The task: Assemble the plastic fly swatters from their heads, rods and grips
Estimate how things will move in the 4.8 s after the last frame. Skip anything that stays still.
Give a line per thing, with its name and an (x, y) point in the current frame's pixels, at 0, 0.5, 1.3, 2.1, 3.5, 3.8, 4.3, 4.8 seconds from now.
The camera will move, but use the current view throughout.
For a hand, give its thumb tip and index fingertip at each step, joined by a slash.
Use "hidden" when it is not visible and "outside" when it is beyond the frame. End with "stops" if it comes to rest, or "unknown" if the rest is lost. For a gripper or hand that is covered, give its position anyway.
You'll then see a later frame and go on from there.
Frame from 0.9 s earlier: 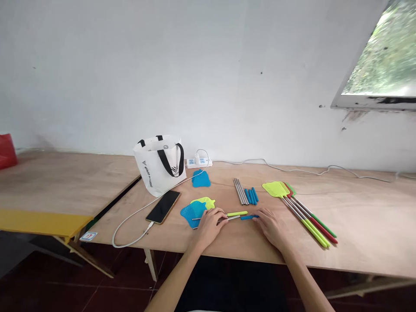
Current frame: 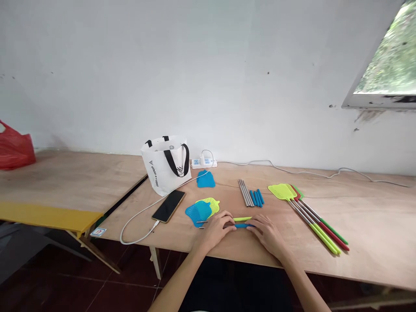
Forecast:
blue fly swatter head: (198, 212) (198, 212) (198, 212) (201, 211) (200, 199) (204, 201) stops
blue plastic grip: (243, 225) (249, 224) (249, 222) (248, 221) (254, 221) (257, 221) (254, 222) (268, 227)
telescopic metal rod: (214, 224) (223, 223) (230, 221) (225, 220) (230, 217) (236, 209) (233, 211) (233, 214)
left hand: (236, 227)/(237, 226) (236, 224)/(234, 225) (229, 222)/(233, 222) (203, 214)/(197, 202) (202, 194)/(199, 196) (204, 193)/(203, 194) (205, 194)/(206, 198) (207, 197)/(204, 200)
right hand: (248, 226)/(243, 226) (252, 224)/(248, 222) (249, 224)/(252, 231) (244, 225)/(240, 218) (248, 222)/(244, 224) (253, 221)/(245, 213) (250, 223)/(242, 216) (253, 225)/(240, 216)

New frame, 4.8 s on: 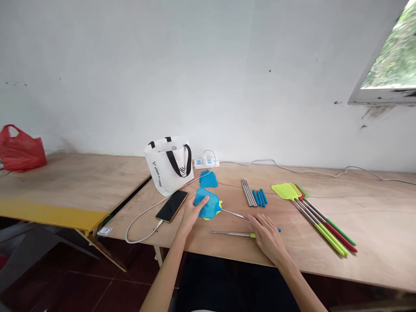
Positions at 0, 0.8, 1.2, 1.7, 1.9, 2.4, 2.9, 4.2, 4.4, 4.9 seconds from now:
blue fly swatter head: (207, 204) (228, 214) (216, 208) (201, 237) (202, 235) (208, 213) stops
lime green fly swatter head: (214, 213) (214, 213) (212, 209) (210, 206) (206, 208) (202, 196) (225, 217) (211, 201) stops
blue plastic grip: (270, 227) (295, 240) (277, 229) (274, 236) (272, 231) (260, 223) stops
telescopic metal rod: (235, 214) (253, 224) (242, 217) (232, 236) (232, 233) (237, 218) stops
telescopic metal rod with lime green grip: (244, 234) (244, 234) (244, 234) (244, 234) (233, 228) (244, 217) (248, 221) (253, 208) stops
left hand: (209, 197)/(206, 200) (230, 208)/(224, 215) (219, 203)/(213, 210) (212, 212)/(208, 202) (207, 215)/(204, 200) (202, 194)/(201, 189) (228, 211)/(227, 211) (211, 196)/(209, 197) (206, 194)/(205, 195) (209, 196)/(207, 194)
right hand: (256, 225)/(243, 216) (252, 224)/(245, 223) (249, 222)/(244, 217) (242, 236)/(234, 232) (242, 234)/(234, 229) (245, 225)/(239, 220) (246, 226)/(237, 219) (263, 216)/(256, 206) (262, 217)/(254, 206) (264, 220)/(252, 207)

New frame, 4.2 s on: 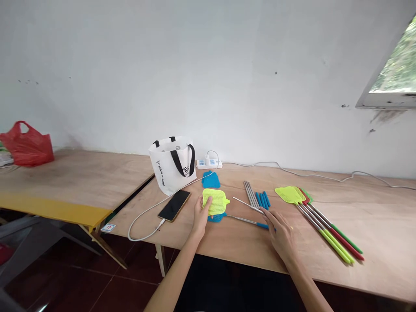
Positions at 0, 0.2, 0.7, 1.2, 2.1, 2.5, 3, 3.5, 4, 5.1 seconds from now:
lime green fly swatter head: (214, 202) (212, 200) (213, 200) (230, 210) (229, 211) (211, 199) stops
telescopic metal rod with lime green grip: (257, 210) (254, 210) (254, 212) (283, 235) (283, 232) (258, 213) (253, 211) stops
left hand: (214, 197)/(212, 198) (209, 195)/(207, 196) (212, 196)/(210, 195) (227, 205)/(227, 201) (232, 210)/(229, 205) (212, 198)/(210, 194) (208, 204)/(206, 196) (206, 205)/(207, 200) (198, 206)/(205, 201) (200, 206)/(206, 201)
right hand: (266, 218)/(259, 208) (265, 220)/(257, 208) (267, 222)/(255, 209) (259, 224)/(249, 216) (258, 224)/(249, 221) (263, 217)/(258, 210) (271, 218)/(265, 210) (268, 215)/(266, 217) (282, 221)/(285, 229) (284, 221)/(282, 224)

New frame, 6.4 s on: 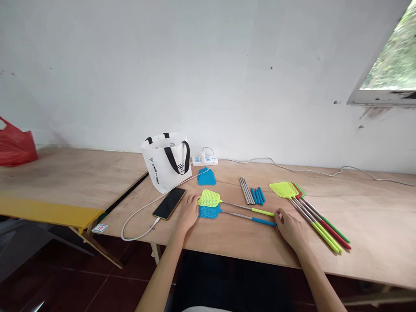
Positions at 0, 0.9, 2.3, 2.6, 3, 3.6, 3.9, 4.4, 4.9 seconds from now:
lime green fly swatter head: (209, 198) (211, 198) (165, 184) (164, 184) (206, 193) (161, 184) (160, 188) (203, 200) (168, 190)
telescopic metal rod with lime green grip: (250, 209) (251, 209) (244, 201) (243, 203) (244, 217) (241, 203) (240, 207) (242, 222) (240, 206)
left hand: (195, 204)/(202, 199) (198, 199)/(202, 199) (191, 186)/(195, 191) (195, 188)/(201, 194) (235, 207)/(242, 212) (185, 185)/(189, 193) (180, 189)/(187, 197) (229, 210)/(238, 218) (193, 191)/(199, 200)
right hand: (278, 215)/(276, 219) (273, 212)/(270, 217) (279, 211)/(275, 210) (275, 213)/(271, 213) (244, 219)/(238, 217) (275, 211)/(273, 215) (274, 214)/(275, 220) (242, 223)/(236, 224) (266, 215)/(265, 219)

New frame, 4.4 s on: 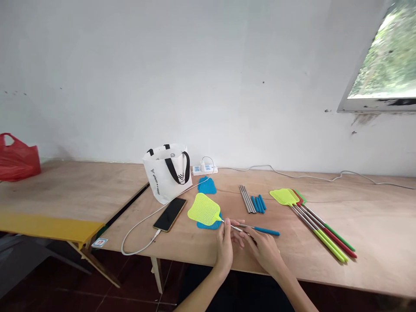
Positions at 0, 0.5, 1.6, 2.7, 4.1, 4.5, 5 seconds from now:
blue fly swatter head: (209, 224) (209, 224) (209, 224) (204, 213) (150, 197) (181, 206) (202, 210)
lime green fly swatter head: (204, 210) (173, 200) (200, 207) (214, 204) stops
blue plastic grip: (267, 231) (267, 231) (267, 231) (257, 229) (289, 224) (287, 226) (279, 234)
telescopic metal rod: (242, 225) (242, 225) (242, 225) (236, 222) (225, 210) (231, 215) (234, 222)
telescopic metal rod with lime green grip: (244, 232) (242, 215) (243, 219) stops
left hand: (231, 220)/(239, 228) (194, 201)/(200, 210) (225, 209)/(233, 212) (243, 225)/(248, 238) (176, 196)/(181, 204) (210, 207)/(219, 213) (230, 214)/(241, 221)
right hand: (244, 233)/(238, 234) (268, 224)/(268, 229) (255, 224)/(251, 218) (254, 229)/(248, 228) (279, 222)/(274, 220) (263, 226)/(254, 222) (248, 229)/(240, 222)

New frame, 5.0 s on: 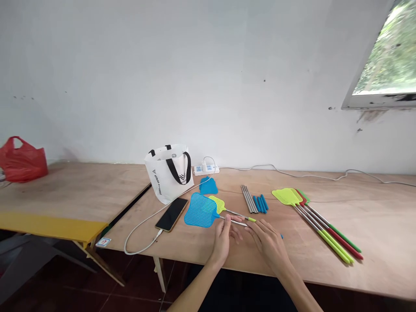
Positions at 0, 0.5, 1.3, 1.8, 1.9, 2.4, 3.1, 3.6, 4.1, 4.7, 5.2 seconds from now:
blue fly swatter head: (201, 211) (158, 198) (202, 203) (200, 209) (189, 206) (164, 200) (209, 211) (209, 207) (211, 208) (208, 215) (207, 220)
lime green fly swatter head: (216, 204) (216, 204) (216, 204) (216, 204) (216, 204) (216, 204) (216, 204) (216, 204) (216, 204) (216, 204) (205, 209)
blue plastic grip: (280, 236) (291, 220) hidden hidden hidden (284, 225) (256, 235) (256, 233) (251, 227) stops
telescopic metal rod: (235, 223) (229, 209) (234, 223) (235, 224) (234, 220) (228, 212) (239, 225) (238, 223) (234, 219) (238, 223) (236, 225)
left hand: (231, 215)/(242, 221) (185, 195)/(192, 204) (231, 215)/(244, 220) (226, 212)/(234, 222) (213, 206)/(219, 216) (190, 198)/(200, 205) (238, 218)/(246, 219) (237, 218)/(242, 217) (232, 221)/(237, 224) (238, 230)/(241, 234) (238, 233)/(240, 232)
right hand: (249, 230)/(241, 223) (283, 219)/(279, 219) (248, 234)/(241, 230) (248, 230)/(245, 231) (255, 227)/(252, 227) (277, 221)/(273, 229) (247, 230)/(240, 224) (250, 232)/(241, 221) (256, 233)/(240, 220) (258, 232)/(242, 220) (255, 232)/(245, 223)

